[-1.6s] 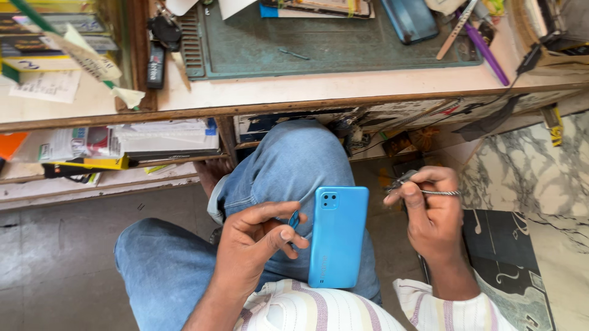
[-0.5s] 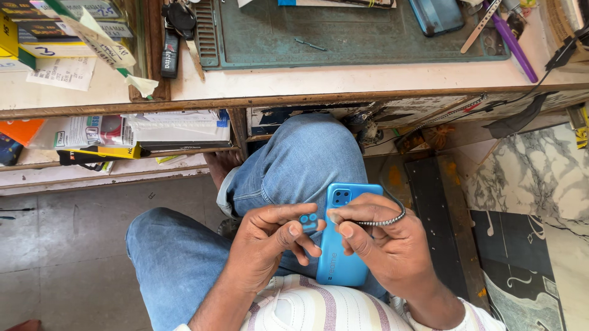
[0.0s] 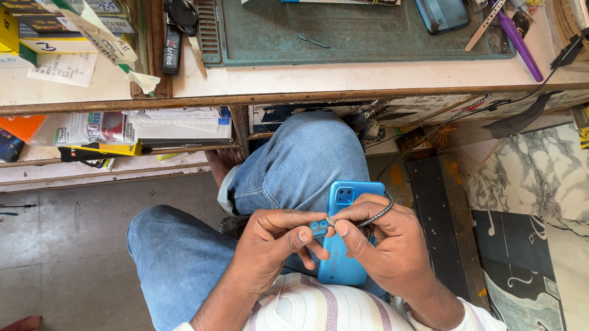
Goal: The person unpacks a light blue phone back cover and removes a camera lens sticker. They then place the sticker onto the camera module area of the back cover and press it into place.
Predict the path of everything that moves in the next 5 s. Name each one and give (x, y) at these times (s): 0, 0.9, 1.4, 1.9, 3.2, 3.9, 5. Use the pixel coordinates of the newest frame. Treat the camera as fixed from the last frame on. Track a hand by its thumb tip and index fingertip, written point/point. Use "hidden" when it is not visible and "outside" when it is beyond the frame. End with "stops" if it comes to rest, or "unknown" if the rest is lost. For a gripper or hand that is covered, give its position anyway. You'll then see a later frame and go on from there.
left hand: (306, 229)/(322, 218) (308, 229)/(323, 216) (308, 231)/(323, 220) (308, 232)/(324, 222) (311, 234)/(322, 224) (303, 225)/(318, 205) (315, 239)/(314, 215)

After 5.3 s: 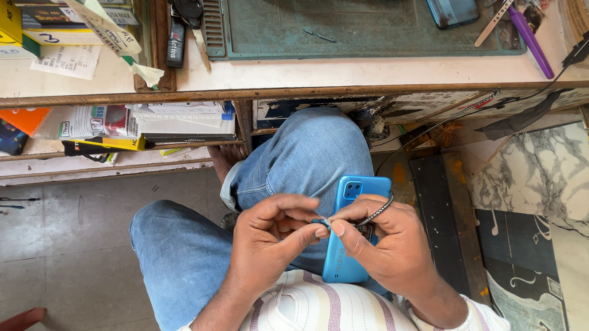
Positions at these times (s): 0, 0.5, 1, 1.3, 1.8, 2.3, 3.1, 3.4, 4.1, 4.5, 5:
black and white braided cable: (378, 211) (380, 210) (379, 208) (379, 207) (379, 206) (378, 207) (384, 214) (384, 211) (382, 208) (383, 214) (382, 225)

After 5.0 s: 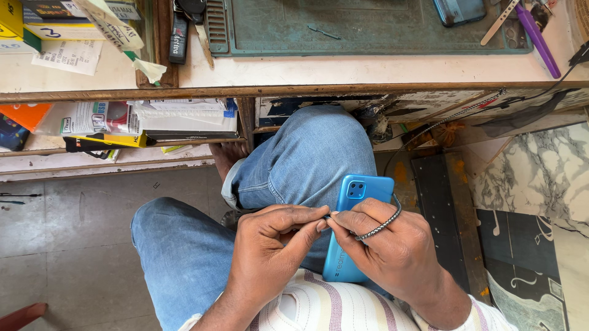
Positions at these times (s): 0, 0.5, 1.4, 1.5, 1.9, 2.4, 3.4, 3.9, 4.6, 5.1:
black camera lens sticker: (327, 218) (323, 225) (314, 218) (311, 218) (296, 211) (291, 207) (312, 218) (319, 233) (364, 212) (353, 216)
blue backing film: (328, 219) (324, 226) (322, 232) (321, 233) (371, 187) (412, 150) hidden hidden hidden hidden
black and white braided cable: (384, 224) (386, 233) (390, 247) (389, 249) (430, 234) (458, 152) hidden hidden hidden hidden
left hand: (319, 226)/(325, 211) (317, 233)/(324, 213) (310, 228)/(313, 202) (306, 226)/(309, 200) (291, 217)/(298, 192) (285, 210)/(293, 189) (310, 229)/(314, 203) (313, 236)/(322, 198) (328, 244)/(320, 200) (344, 230)/(346, 194)
right hand: (332, 226)/(338, 218) (333, 234)/(340, 228) (325, 245)/(336, 236) (323, 247)/(335, 238) (361, 225)/(374, 217) (423, 156)/(427, 152) (409, 173)/(410, 163) (348, 251)/(360, 211) (382, 222)/(354, 177) (373, 220)/(338, 182)

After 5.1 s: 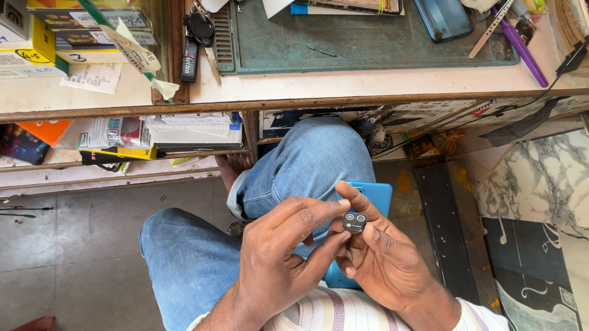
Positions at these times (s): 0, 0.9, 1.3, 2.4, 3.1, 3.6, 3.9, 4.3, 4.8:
black camera lens sticker: (354, 222) (344, 224) (349, 233) (383, 212) (381, 214) (394, 203) (405, 197) (414, 194) (415, 192)
left hand: (345, 234)/(345, 200) (340, 236)/(337, 211) (345, 245)/(345, 219) (369, 262)/(383, 217) (371, 258)/(379, 214) (363, 258)/(364, 218) (346, 225)/(342, 177) (351, 223)/(350, 177) (345, 227)/(343, 189)
right hand: (373, 225)/(339, 190) (350, 247)/(357, 213) (351, 249)/(359, 222) (402, 218)/(370, 216) (402, 222)/(369, 217) (413, 209)/(379, 209) (421, 202)/(388, 204) (431, 199)/(394, 199) (434, 201)/(395, 199)

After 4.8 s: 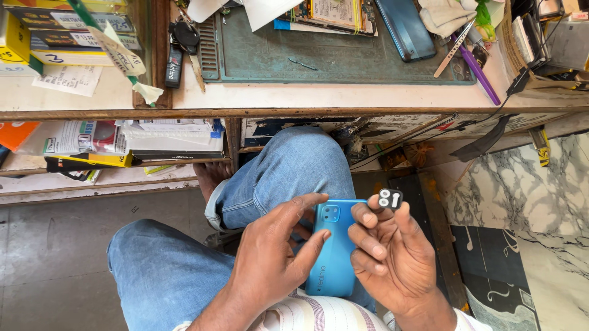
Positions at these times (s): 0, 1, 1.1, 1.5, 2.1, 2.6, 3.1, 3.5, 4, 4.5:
black camera lens sticker: (390, 199) (338, 213) (339, 213) (349, 211) (342, 212) (334, 215) (336, 215) (335, 214) (333, 215) (334, 219)
white paper sheet: (265, 11) (265, 11) (265, 11) (265, 11) (265, 11) (265, 11) (265, 11) (265, 11) (265, 11) outside
left hand: (325, 233)/(323, 195) (315, 222)/(317, 192) (315, 220)/(317, 192) (318, 225)/(318, 190) (320, 230)/(322, 188) (313, 226)/(311, 193) (312, 223)/(313, 197) (312, 229)/(310, 190) (290, 167)/(300, 142) (246, 51)/outside
right hand: (407, 206)/(372, 205) (342, 225)/(348, 202) (342, 225)/(347, 202) (352, 223)/(358, 198) (344, 225)/(352, 202) (337, 230)/(345, 205) (338, 230)/(346, 205) (338, 229)/(345, 204) (335, 228)/(343, 207) (335, 230)/(341, 209)

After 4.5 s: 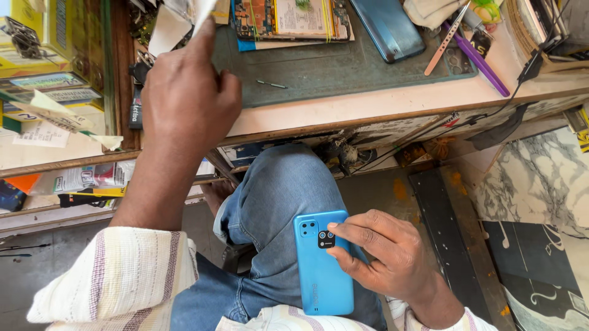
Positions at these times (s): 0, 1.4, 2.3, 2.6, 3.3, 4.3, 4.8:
black camera lens sticker: (326, 239) (329, 239) (329, 239) (328, 239) (327, 241) (316, 260) (317, 250)
disassembled phone with exposed battery: (293, 17) (291, 17) (299, 35) stops
white paper sheet: (202, 11) outside outside (215, 6) stops
left hand: (220, 75)/(205, 20) (259, 54)/outside (233, 28)/outside (230, 20)/outside (299, 244)/(301, 226) (313, 280)/(320, 247) (317, 266)/(316, 235)
right hand: (328, 251)/(333, 229) (332, 252)/(338, 227) (333, 251)/(336, 227) (332, 251)/(335, 226) (331, 252)/(334, 225) (325, 277)/(323, 239) (328, 269)/(328, 233)

